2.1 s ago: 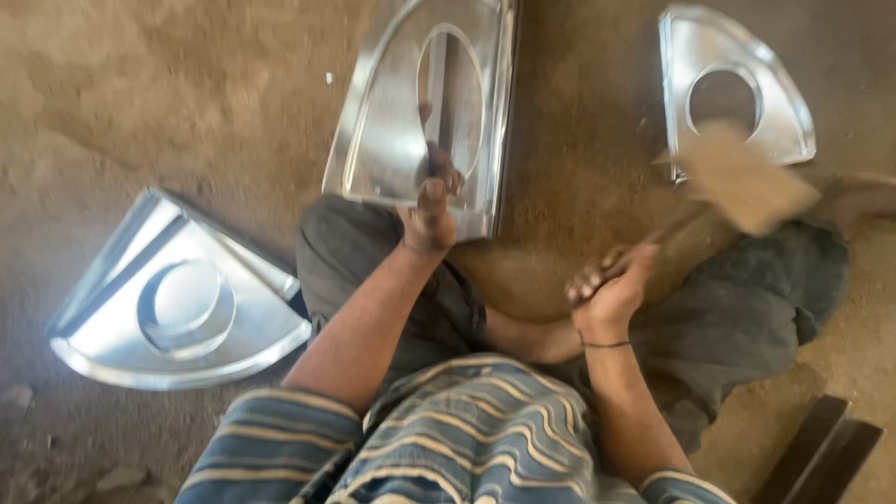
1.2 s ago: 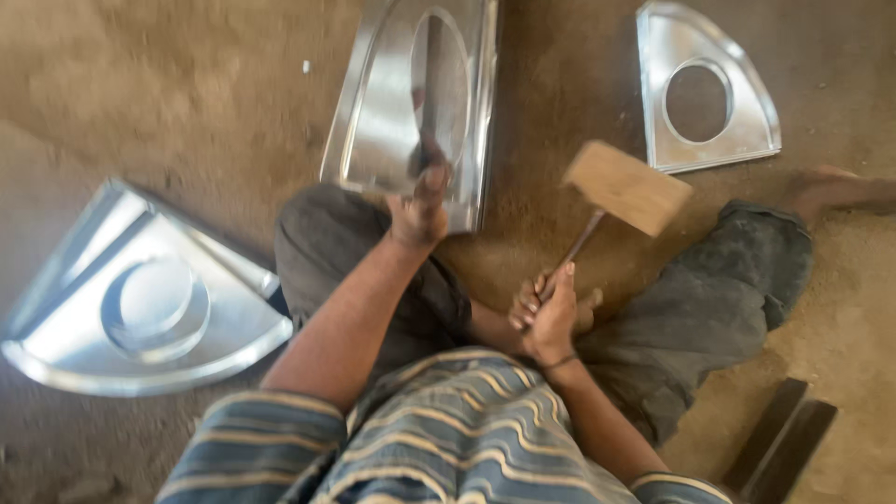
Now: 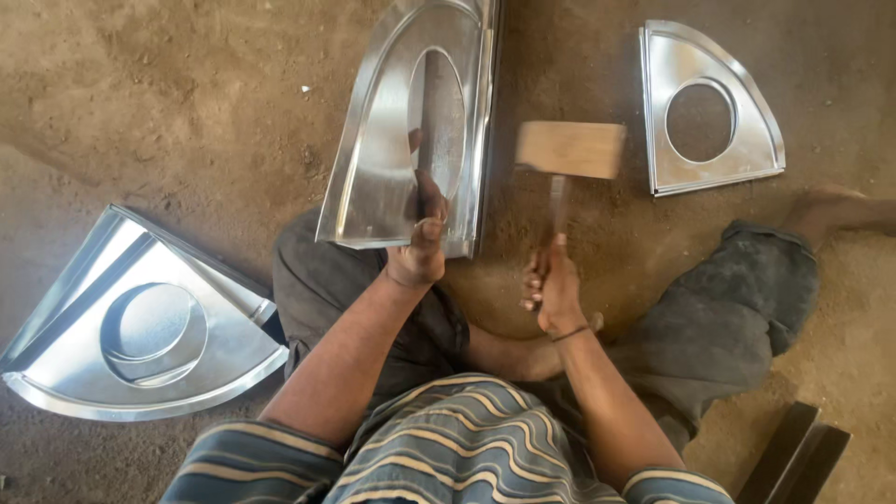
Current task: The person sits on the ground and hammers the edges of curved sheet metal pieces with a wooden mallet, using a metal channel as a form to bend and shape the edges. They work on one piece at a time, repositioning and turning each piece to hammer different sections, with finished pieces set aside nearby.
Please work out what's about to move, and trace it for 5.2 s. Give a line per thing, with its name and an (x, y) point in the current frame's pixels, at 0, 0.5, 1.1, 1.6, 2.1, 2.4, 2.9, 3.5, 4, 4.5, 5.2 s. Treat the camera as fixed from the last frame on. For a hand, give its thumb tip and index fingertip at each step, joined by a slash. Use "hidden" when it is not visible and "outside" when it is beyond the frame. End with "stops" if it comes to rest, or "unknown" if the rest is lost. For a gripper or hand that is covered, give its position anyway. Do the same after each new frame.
quarter-circle sheet metal piece with round hole: (410, 129) (413, 129) (411, 143) (414, 146) (413, 150) (411, 152) (408, 153) (406, 153) (409, 152) (408, 152) (412, 128)
wooden mallet: (566, 168) (547, 178) (667, 133) (640, 161) (544, 119) (541, 122) (692, 92) (727, 70) (582, 99) (548, 170) (556, 207)
left hand: (430, 215)/(411, 144) (435, 221)/(410, 148) (430, 239)/(409, 154) (435, 251)/(413, 158) (436, 257)/(411, 162) (438, 263)/(410, 167) (425, 270)/(403, 173) (429, 269)/(402, 171) (432, 271)/(407, 168) (427, 260)/(402, 166) (426, 220)/(402, 126)
right hand: (582, 246)/(539, 266) (556, 245)/(532, 276) (615, 218)/(578, 233) (581, 227)/(548, 257) (571, 192)/(547, 224) (574, 195)/(546, 229) (605, 174)/(565, 201) (617, 150)/(577, 178) (567, 188)/(543, 222) (562, 246)/(533, 276) (542, 280)/(518, 313)

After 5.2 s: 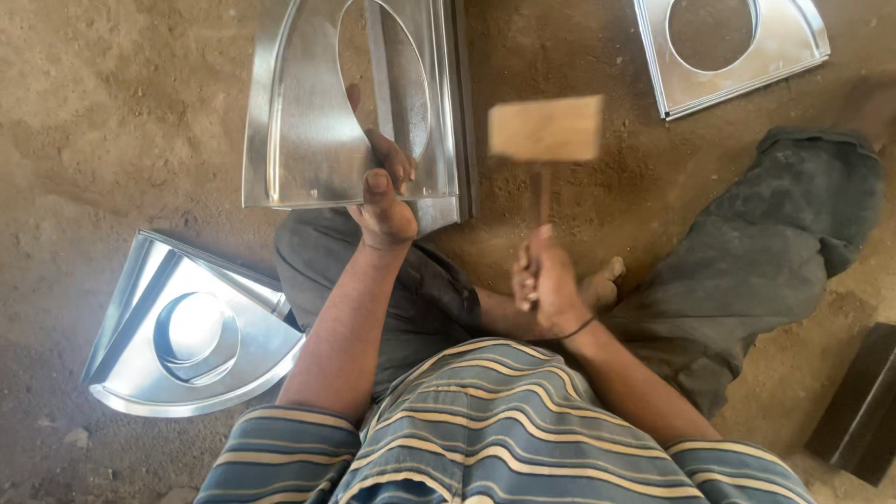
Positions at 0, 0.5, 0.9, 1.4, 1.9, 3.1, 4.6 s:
quarter-circle sheet metal piece with round hole: (353, 91) (350, 79) (355, 69) (345, 59) (355, 81) (386, 87) (342, 227)
wooden mallet: (545, 148) (508, 163) (525, 167) (651, 196) (778, 101) (703, 167) (703, 167)
left hand: (380, 184)/(353, 93) (384, 164)/(353, 88) (394, 150)/(398, 129) (376, 108)/(368, 78) (364, 123)/(376, 115) (391, 134)/(403, 126) (362, 81)/(378, 47)
right hand: (545, 231)/(525, 269) (547, 237)/(526, 271) (523, 248)/(521, 277) (610, 317)/(610, 328) (756, 140)/(760, 168) (483, 181)/(501, 118) (504, 208)/(496, 212)

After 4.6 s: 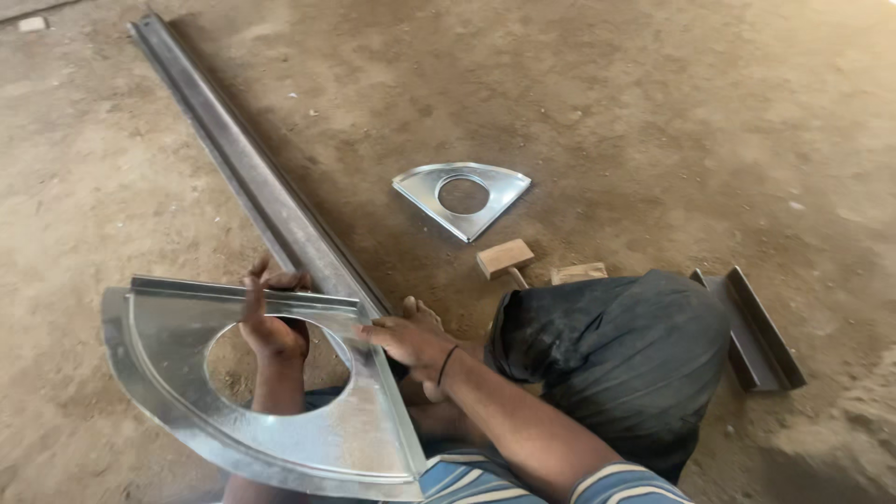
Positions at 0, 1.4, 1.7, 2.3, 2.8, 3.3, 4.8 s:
quarter-circle sheet metal piece with round hole: (259, 381) (310, 306) (316, 313) (261, 337) (244, 356) (217, 376) (322, 338)
wooden mallet: (508, 265) (514, 274) (514, 269) (481, 280) (436, 305) (409, 347) (409, 270)
left hand: (246, 281)/(254, 268) (280, 239)/(297, 249) (290, 247)/(309, 253) (219, 267)/(256, 263) (188, 275)/(235, 270) (153, 293)/(208, 283) (304, 268)/(316, 263)
right hand: (371, 326)/(373, 337) (512, 295)/(525, 286) (511, 280)/(525, 278) (470, 295)/(470, 300) (432, 338)/(434, 338) (421, 395)/(416, 361) (424, 322)/(426, 327)

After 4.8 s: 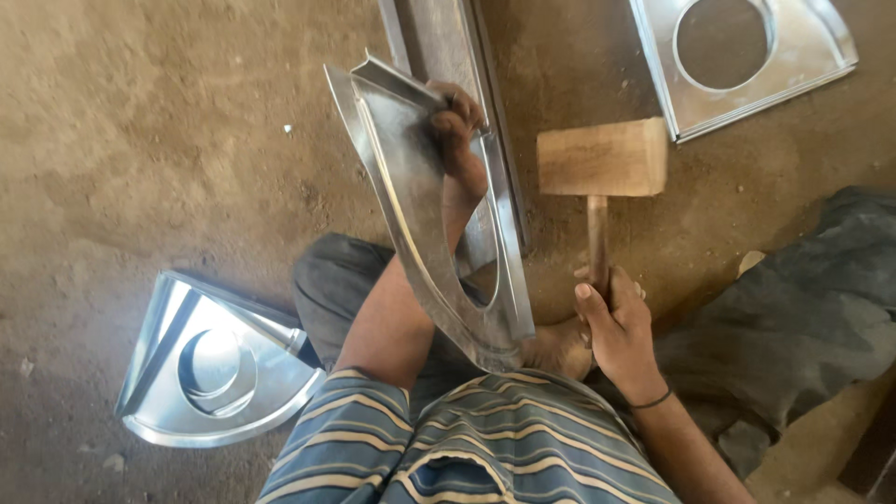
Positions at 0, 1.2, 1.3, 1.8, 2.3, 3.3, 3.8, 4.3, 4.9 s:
quarter-circle sheet metal piece with round hole: (437, 224) (437, 228) (430, 230) (428, 233) (416, 240) (387, 76) (425, 94) (433, 97) (430, 137)
wooden mallet: (599, 185) (735, 120) (857, 182) (576, 150) (652, 127) (509, 5) (530, 79) (528, 87) (862, 354)
left hand: (443, 105)/(460, 90) (447, 112)/(465, 108) (442, 113)/(459, 108) (440, 127)/(456, 121) (443, 124)/(453, 125) (418, 197)/(425, 141) (450, 172)/(445, 144) (468, 170)/(458, 141) (466, 168)/(452, 146)
right hand: (581, 283)/(576, 278) (653, 257)/(633, 268) (688, 271)/(659, 275) (606, 240)/(596, 250) (598, 213)/(583, 238) (493, 133)/(515, 128) (518, 204)/(533, 196) (517, 202)/(530, 196) (700, 420)/(669, 385)

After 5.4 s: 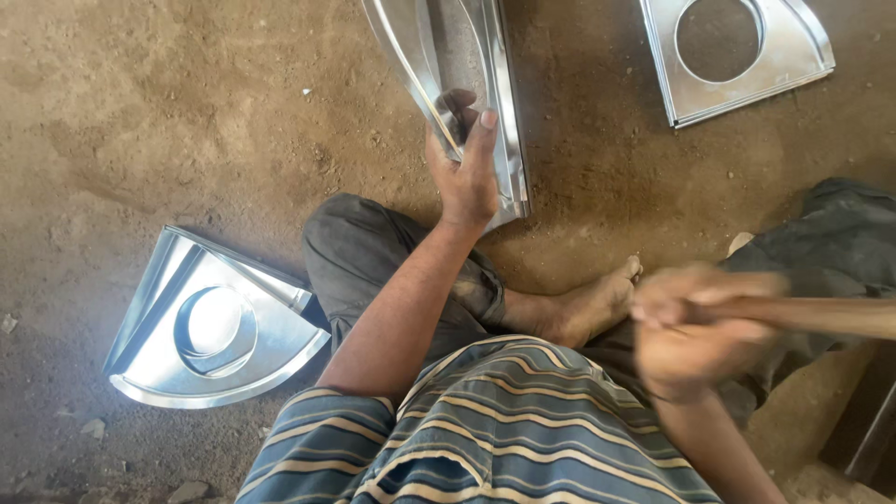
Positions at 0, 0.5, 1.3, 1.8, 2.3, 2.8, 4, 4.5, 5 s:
quarter-circle sheet metal piece with round hole: (448, 73) (443, 60) (442, 75) (446, 57) (449, 60) (438, 60) (437, 51) (437, 72) (429, 74)
wooden mallet: (840, 316) (572, 173) (755, 196) (655, 173) outside (568, 149) (576, 181) (616, 172) (564, 122)
left hand: (491, 115)/(471, 96) (485, 112)/(468, 97) (472, 110)/(456, 98) (476, 107)/(463, 94) (493, 126)/(476, 110) (487, 132)/(467, 114) (482, 130)/(462, 113) (483, 149)/(467, 134) (483, 161)/(468, 147)
right hand: (705, 305)/(665, 292) (590, 260)/(583, 280) (640, 251)/(625, 259) (602, 248)/(585, 270) (719, 244)/(680, 242) (622, 209)/(606, 230) (606, 243)/(584, 268) (602, 239)/(580, 269) (601, 211)/(591, 215)

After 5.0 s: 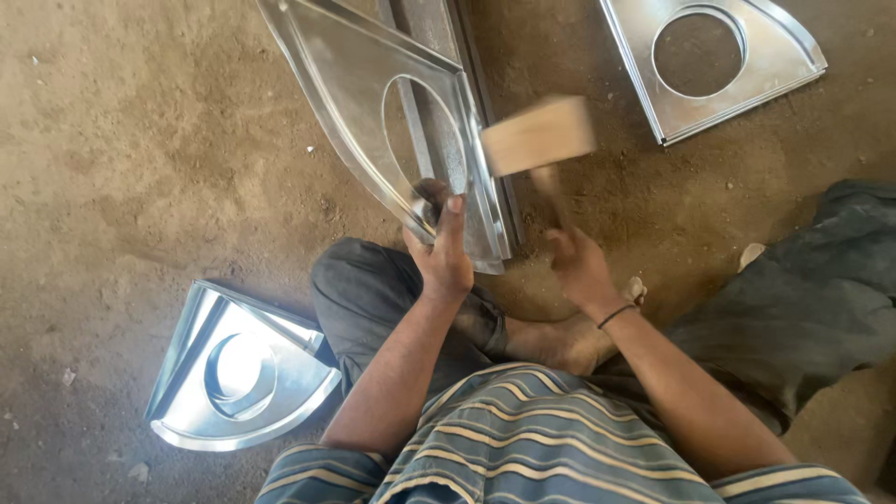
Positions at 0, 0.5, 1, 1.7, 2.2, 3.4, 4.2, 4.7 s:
quarter-circle sheet metal piece with round hole: (399, 133) (403, 139) (400, 141) (400, 168) (396, 178) (393, 189) (388, 181) (391, 167)
wooden mallet: (540, 154) (632, 153) (549, 193) (602, 157) (712, 118) (528, 144) (621, 98) (569, 147)
left hand: (456, 202)/(444, 191) (455, 213)/(441, 200) (452, 216)/(437, 201) (450, 246)/(443, 232) (448, 250)/(447, 243) (438, 268)/(439, 256) (441, 256)/(445, 250) (440, 254)/(439, 245)
right hand: (586, 234)/(579, 238) (607, 232)/(588, 253) (583, 255)/(570, 283) (611, 243)/(591, 271) (637, 211)/(608, 232) (549, 205)/(542, 223) (572, 186)/(559, 218) (570, 234)/(560, 268)

